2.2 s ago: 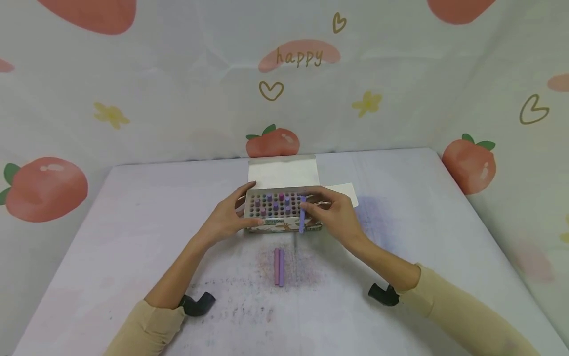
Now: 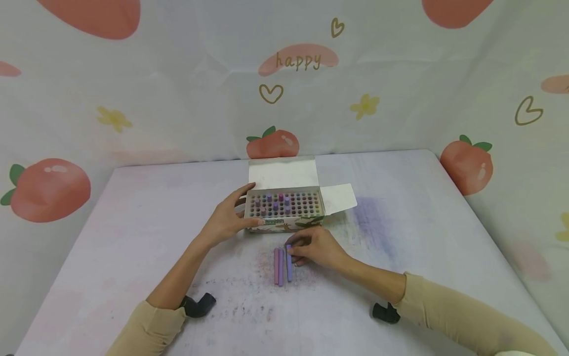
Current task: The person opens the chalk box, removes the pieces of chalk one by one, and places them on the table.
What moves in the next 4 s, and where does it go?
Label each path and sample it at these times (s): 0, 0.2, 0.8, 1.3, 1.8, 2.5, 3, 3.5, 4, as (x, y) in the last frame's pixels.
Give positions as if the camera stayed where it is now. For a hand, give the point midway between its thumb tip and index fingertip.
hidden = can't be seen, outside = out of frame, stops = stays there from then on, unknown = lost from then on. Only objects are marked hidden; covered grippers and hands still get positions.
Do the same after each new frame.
right hand: (285, 251) (285, 252) (285, 253) (286, 241) (289, 218) (288, 207) (286, 209) (285, 213) (285, 214)

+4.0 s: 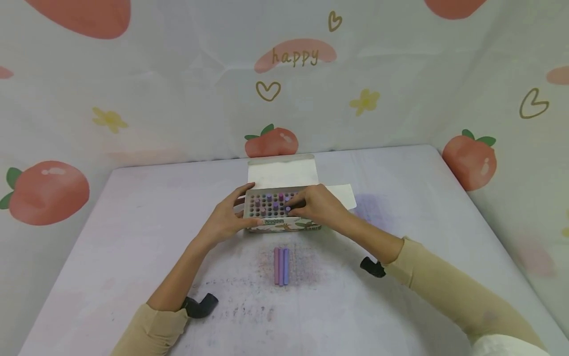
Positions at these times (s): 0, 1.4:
right hand: (284, 213) (292, 190)

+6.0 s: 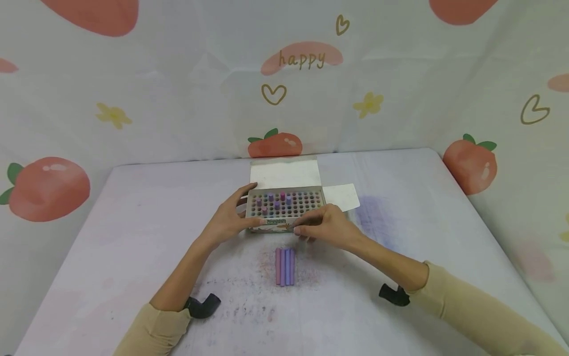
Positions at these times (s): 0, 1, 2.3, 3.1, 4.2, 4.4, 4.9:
lavender chalk stick: (289, 199) (289, 199) (289, 200) (290, 196) (296, 192) (299, 194) (303, 214)
right hand: (292, 231) (292, 194) (285, 206) (286, 200) (294, 184) (297, 184) (300, 203)

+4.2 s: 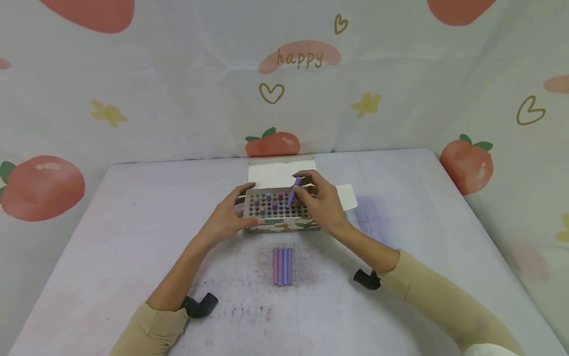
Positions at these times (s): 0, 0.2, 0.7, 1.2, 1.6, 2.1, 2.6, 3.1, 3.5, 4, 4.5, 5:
lavender chalk stick: (293, 192) (297, 194) (301, 214) (303, 226) (303, 239) (301, 253) (301, 258) (298, 264) stops
right hand: (291, 184) (295, 184) (297, 202) (299, 216) (298, 228) (296, 242) (296, 247) (295, 252) (293, 254) (294, 249) (296, 232) (295, 213)

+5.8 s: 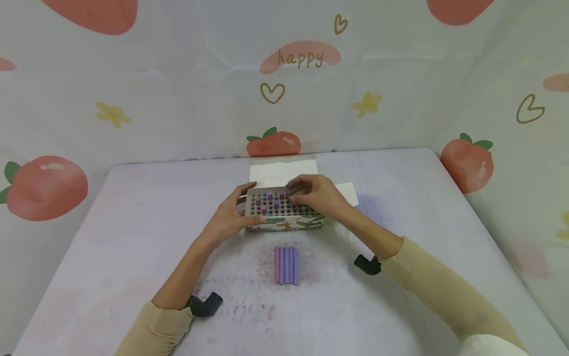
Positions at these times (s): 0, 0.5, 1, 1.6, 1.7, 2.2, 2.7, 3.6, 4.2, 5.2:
magenta chalk stick: (282, 197) (282, 197) (282, 196) (282, 194) (282, 194) (284, 190) (288, 187) (303, 196) (310, 215) (308, 249)
right hand: (285, 195) (280, 196) (277, 198) (277, 197) (277, 196) (279, 191) (284, 183) (300, 186) (307, 203) (302, 237)

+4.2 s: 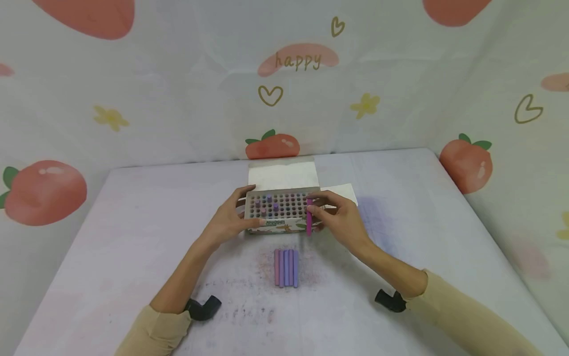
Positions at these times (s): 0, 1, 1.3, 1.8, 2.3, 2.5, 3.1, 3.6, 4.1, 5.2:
magenta chalk stick: (309, 218) (307, 251) (305, 258) (305, 264) (302, 269) stops
right hand: (306, 205) (301, 239) (300, 246) (300, 253) (299, 255) (299, 254) (298, 245) (293, 229) (286, 210) (274, 203)

